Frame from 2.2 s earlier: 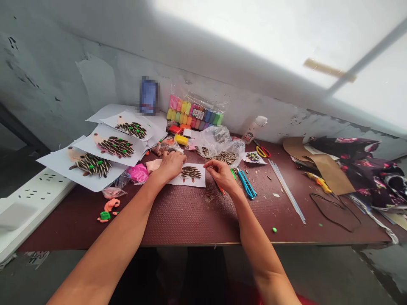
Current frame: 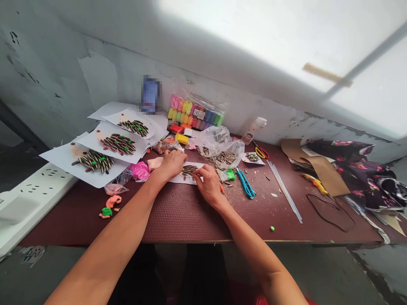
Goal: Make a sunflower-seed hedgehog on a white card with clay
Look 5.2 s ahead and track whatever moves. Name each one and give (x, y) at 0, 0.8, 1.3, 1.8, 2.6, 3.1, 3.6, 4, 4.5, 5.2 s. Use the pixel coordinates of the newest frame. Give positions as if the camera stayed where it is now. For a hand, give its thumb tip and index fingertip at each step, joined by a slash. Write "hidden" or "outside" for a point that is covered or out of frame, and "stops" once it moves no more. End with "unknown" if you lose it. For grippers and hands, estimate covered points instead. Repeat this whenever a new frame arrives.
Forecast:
left hand: (181, 161)/(185, 162) (181, 161)/(185, 163) (181, 161)/(185, 162) (181, 161)/(185, 163) (181, 158)/(185, 161) (180, 153)/(186, 155) (180, 154)/(185, 157) (181, 154)/(186, 157) (179, 152)/(185, 154) (179, 146)/(182, 146)
right hand: (194, 173)/(192, 177) (194, 175)/(192, 178) (193, 175)/(191, 178) (211, 169)/(207, 171) (211, 170)/(208, 173) (213, 169)/(209, 171) (212, 170)/(209, 172) (212, 169)/(208, 171) (205, 172)/(201, 175) (214, 170)/(207, 168)

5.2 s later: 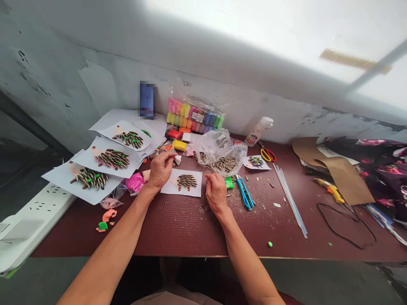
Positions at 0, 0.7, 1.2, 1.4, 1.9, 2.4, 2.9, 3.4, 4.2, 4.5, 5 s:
striped sunflower seed: hidden hidden hidden hidden hidden hidden hidden hidden (201, 159) (197, 158) (184, 185)
left hand: (173, 157)/(177, 156) (171, 163)/(177, 163) (172, 163)/(178, 164) (167, 159)/(172, 158) (165, 156)/(168, 154) (161, 154)/(163, 153) (165, 156)/(167, 154) (168, 157)/(172, 158) (169, 159)/(174, 158) (169, 159)/(174, 159) (173, 166)/(180, 167)
right hand: (210, 180)/(203, 177) (207, 178)/(203, 177) (207, 178)/(202, 179) (206, 178)/(202, 181) (206, 178)/(203, 182) (205, 178)/(202, 183) (206, 178)/(203, 181) (204, 160)/(201, 158) (202, 160)/(200, 163) (200, 160)/(198, 162) (187, 184)/(183, 185)

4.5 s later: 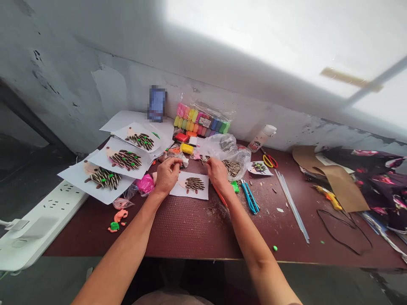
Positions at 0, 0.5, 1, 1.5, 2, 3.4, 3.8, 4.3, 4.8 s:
striped sunflower seed: (203, 162) (192, 188) (187, 188) (186, 187) hidden hidden hidden hidden hidden
left hand: (178, 163)/(183, 162) (181, 169)/(188, 170) (177, 175)/(186, 175) (178, 176)/(186, 175) (180, 176)/(184, 177) (181, 185)/(185, 188) (180, 183)/(183, 186) (177, 177)/(186, 173) (176, 177)/(186, 174)
right hand: (207, 164)/(204, 165) (195, 187)/(191, 188) (189, 187)/(188, 190) (188, 187)/(188, 191) (189, 187)/(188, 192) (190, 187)/(188, 191) (190, 188)/(190, 189) (212, 176)/(210, 180) (209, 168)/(207, 167)

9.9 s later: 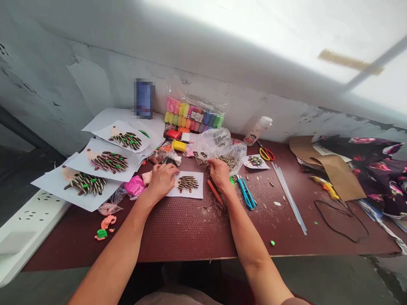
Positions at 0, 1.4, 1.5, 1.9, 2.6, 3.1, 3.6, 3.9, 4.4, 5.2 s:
right hand: (211, 163)/(205, 161) (215, 162)/(214, 163) (214, 162)/(212, 164) (210, 162)/(208, 162) (205, 165)/(204, 165) (213, 163)/(208, 160) (209, 161)/(206, 158) (207, 159)/(204, 157) (209, 158)/(206, 157) (210, 157)/(207, 152)

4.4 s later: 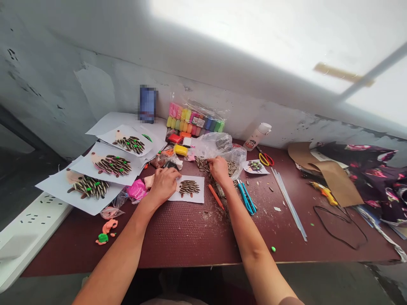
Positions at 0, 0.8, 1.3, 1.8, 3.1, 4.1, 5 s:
striped sunflower seed: hidden hidden hidden hidden (206, 162) (189, 191) (188, 192)
right hand: (210, 162)/(207, 161) (211, 161)/(207, 157) (206, 162)/(199, 160) (200, 160)/(197, 160) (208, 164)/(204, 161) (192, 190)/(190, 194) (189, 192)/(189, 197)

